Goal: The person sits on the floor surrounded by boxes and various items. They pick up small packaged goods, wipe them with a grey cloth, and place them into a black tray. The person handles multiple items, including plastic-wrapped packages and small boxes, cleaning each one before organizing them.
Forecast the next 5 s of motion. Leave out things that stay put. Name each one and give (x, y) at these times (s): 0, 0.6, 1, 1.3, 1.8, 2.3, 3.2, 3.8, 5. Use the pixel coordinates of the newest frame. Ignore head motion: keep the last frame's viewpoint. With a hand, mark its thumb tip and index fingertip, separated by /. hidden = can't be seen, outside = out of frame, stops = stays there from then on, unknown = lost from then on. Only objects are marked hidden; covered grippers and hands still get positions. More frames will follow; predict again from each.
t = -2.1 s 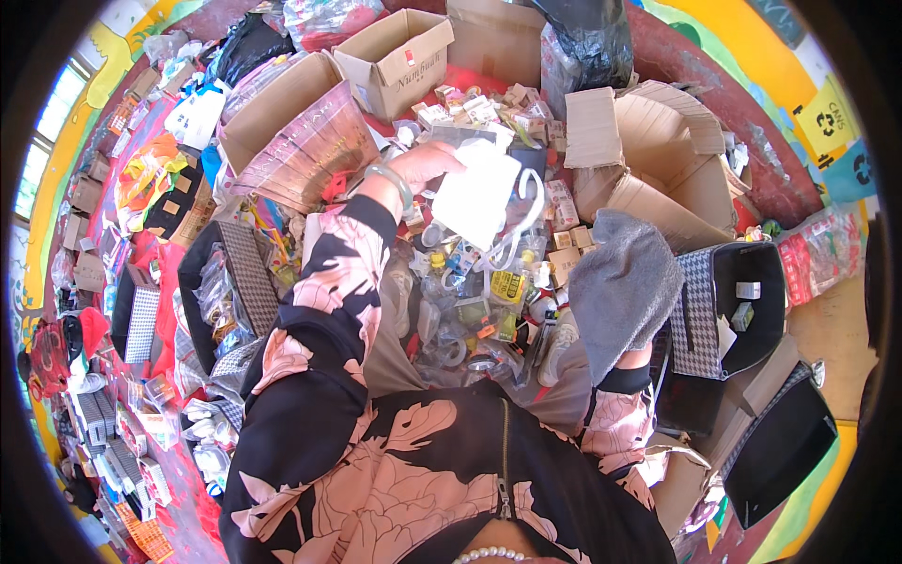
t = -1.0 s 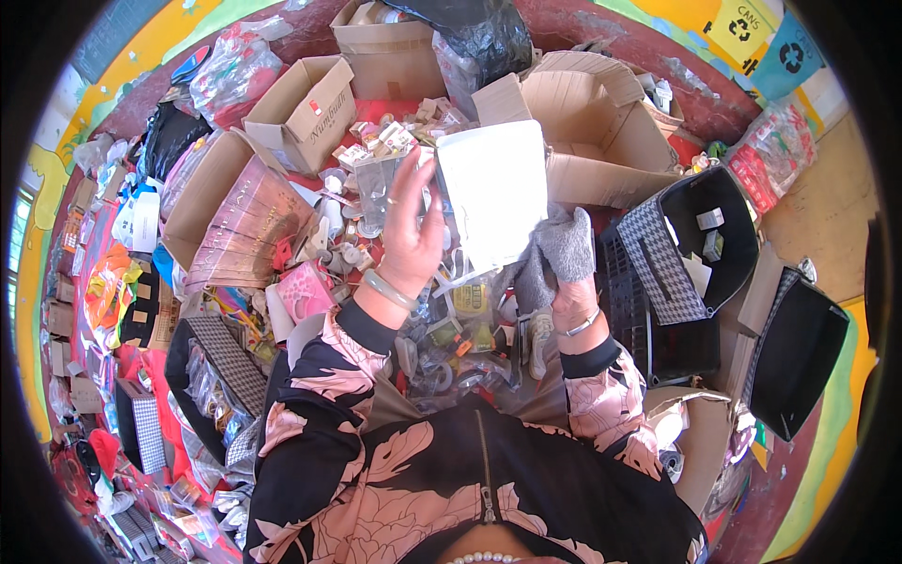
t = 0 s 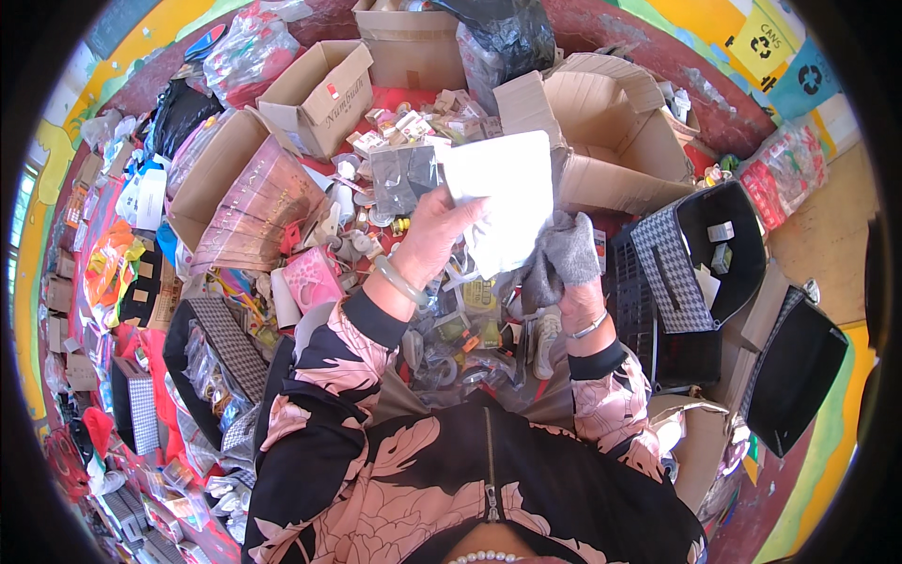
grey cloth: (561, 257) (550, 262) (558, 259) (553, 259) (550, 260) (529, 261) (532, 265) (541, 272) (545, 275)
flat white plastic packet: (502, 200) (485, 210) (515, 188) (518, 187) (485, 191) hidden hidden hidden hidden
blue and white blister card: hidden hidden hidden hidden hidden (430, 269) (430, 269) (471, 292) (333, 132)
left hand: (482, 199)/(491, 195) (470, 186)/(481, 187) (496, 215)/(498, 212) (495, 217)/(497, 213) (474, 220)/(479, 217) (389, 245)/(387, 249) (400, 219)/(397, 217) (469, 313)/(463, 286) (373, 194)/(369, 193)
right hand: (546, 237)/(555, 221) (539, 240)/(544, 221) (553, 231)/(557, 215) (548, 231)/(552, 219) (553, 232)/(549, 228) (536, 230)/(523, 235) (552, 234)/(541, 235) (554, 244)/(548, 240) (564, 245)/(558, 237)

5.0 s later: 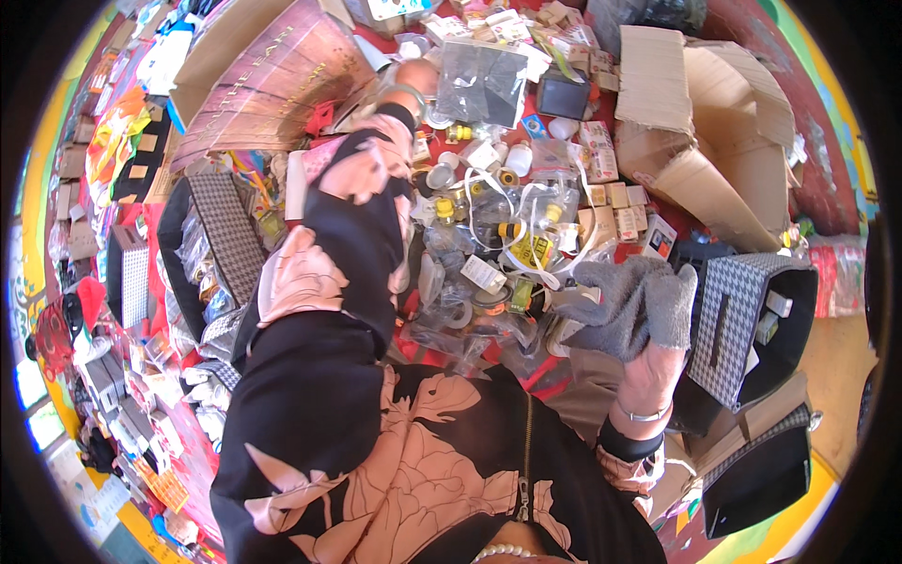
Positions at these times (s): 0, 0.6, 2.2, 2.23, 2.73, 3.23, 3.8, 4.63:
grey cloth: (627, 306) (623, 302) (634, 309) (635, 310) (635, 311) (634, 316) (645, 320) (630, 316)
bunch of white straps: (528, 226) (528, 226) (564, 186) (566, 187) (560, 196) (530, 213) (516, 210) (521, 164)
left hand: (434, 91)/(429, 88) (466, 182)/(468, 179) (551, 123)/(561, 111) (549, 120)/(558, 111) (526, 111)/(533, 120) (510, 175)/(507, 162) (496, 180)/(500, 172) (465, 107)/(481, 109)
right hand: (666, 283)/(663, 267) (662, 276)/(653, 264) (657, 290)/(650, 275) (657, 289)/(650, 275) (656, 288)/(650, 275) (666, 300)/(658, 287) (682, 305)/(665, 288) (676, 289)/(649, 282)

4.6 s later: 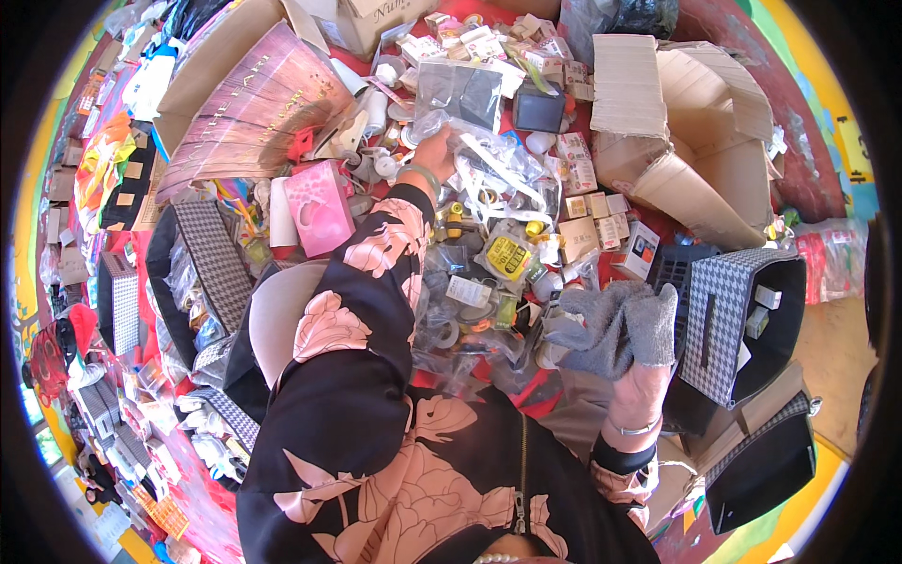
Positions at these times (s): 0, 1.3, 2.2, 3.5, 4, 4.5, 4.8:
grey cloth: (612, 327) (616, 324) (641, 295) (650, 311) (643, 316) (654, 318) (634, 295)
bunch of white straps: (500, 180) (516, 193) hidden (535, 232) (538, 224) (499, 179) (419, 70)
clear plastic bag with dark item: (496, 158) (512, 142) (581, 193) (420, 100) stops
left hand: (443, 126)/(459, 128) (464, 116)/(506, 115) (579, 155)/(632, 176) (511, 195)/(502, 175) (521, 233)/(518, 225) (511, 144)/(513, 145) (396, 12)/(391, 9)
right hand: (657, 298)/(629, 293) (656, 301)/(637, 289) (673, 274)/(667, 255) (708, 302)/(680, 279) (697, 308)/(672, 288) (702, 300)/(677, 285) (690, 276)/(668, 259)

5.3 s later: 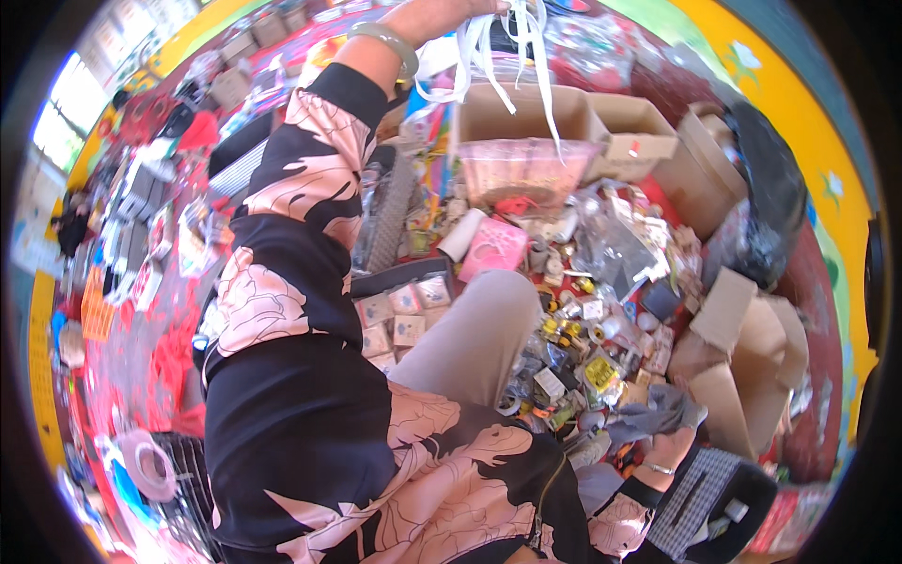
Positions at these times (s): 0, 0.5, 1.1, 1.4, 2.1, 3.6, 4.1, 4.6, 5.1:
grey cloth: (655, 415) (629, 410) (634, 433) (636, 431) (712, 469) (699, 487) (698, 463) stops
bunch of white straps: (500, 49) (251, 222) (230, 185) hidden hidden hidden hidden hidden hidden
clear packet with yellow label: (602, 372) (602, 372) (602, 372) (602, 372) (602, 372) (712, 422) (704, 439) (713, 430) (705, 386)
left hand: (501, 5)/(498, 2) (233, 214)/(227, 221) (209, 153)/(202, 157) (260, 151)/(257, 153) (619, 329)/(618, 317) (678, 411)/(698, 406) (681, 416)/(698, 418) (690, 417)/(709, 390) (680, 361)/(686, 341)
right hand: (693, 397)/(685, 391) (669, 380)/(657, 378) (666, 397)/(653, 394) (680, 418)/(669, 409) (727, 481)/(745, 478) (730, 503)/(732, 486) (711, 460)/(715, 441) stops

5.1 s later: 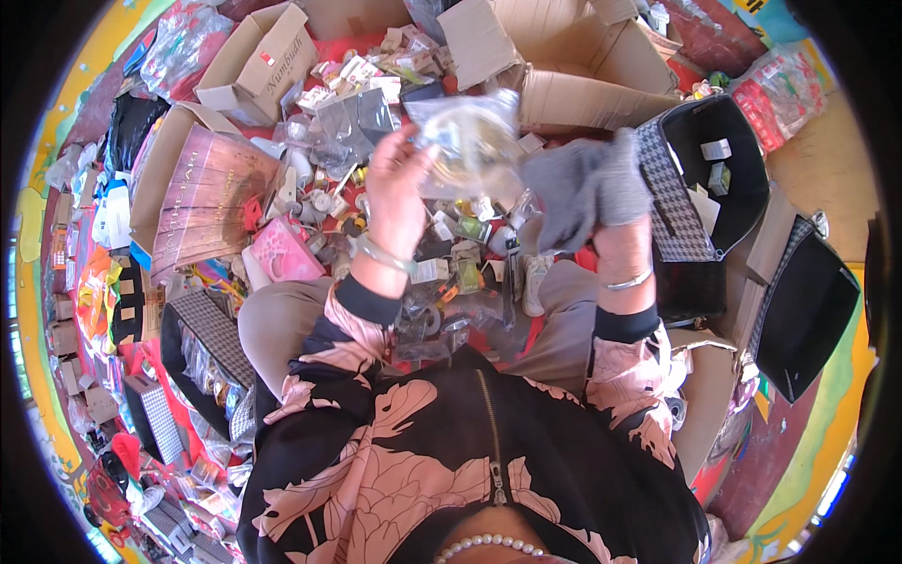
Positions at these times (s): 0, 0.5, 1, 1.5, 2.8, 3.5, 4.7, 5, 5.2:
grey cloth: (589, 190) (638, 205) (621, 206) (613, 203) (621, 209) (614, 222) (581, 180) (555, 171) (520, 190)
clear packet with yellow label: (465, 145) (382, 192) stops
small white square box: hidden hidden hidden hidden hidden (479, 187) (367, 203) (371, 200) (392, 201)
left hand: (430, 153)/(415, 130) (370, 197)/(354, 199) (468, 183)/(463, 172) (409, 145)/(412, 149) (461, 170)/(449, 164) (468, 199)/(471, 185) (338, 182)/(376, 169) (315, 161)/(392, 140) (365, 157)/(413, 152)
right hand: (604, 166)/(588, 152) (706, 195)/(691, 171) (684, 180)/(668, 160) (675, 178)/(656, 159) (679, 187)/(656, 171) (681, 193)/(655, 177) (652, 165)/(623, 144) (624, 160)/(577, 127) (470, 199)/(474, 175)

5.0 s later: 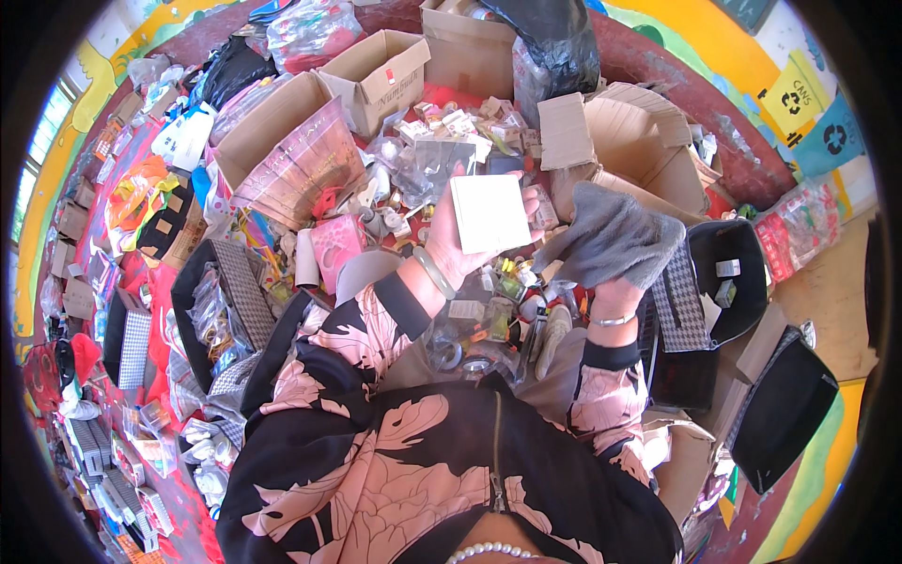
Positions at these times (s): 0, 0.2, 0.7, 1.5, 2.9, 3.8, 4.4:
grey cloth: (615, 237) (597, 236) (536, 222) (487, 223) (512, 237) (535, 248) (563, 237)
small white square box: (490, 213) (497, 223) (514, 280) hidden (548, 253) (519, 236) (545, 263)
left hand: (463, 168)/(520, 179) (489, 184)/(524, 194) (525, 238)/(537, 249) (482, 193)/(505, 187) (533, 229)/(540, 219) (515, 201)/(534, 195) (545, 239)/(561, 234)
right hand: (660, 239)/(636, 210) (566, 232)/(569, 220) (536, 219)/(527, 214) (479, 257)/(480, 236) (539, 240)/(520, 228) (514, 230)/(537, 202) (597, 221)/(566, 212)

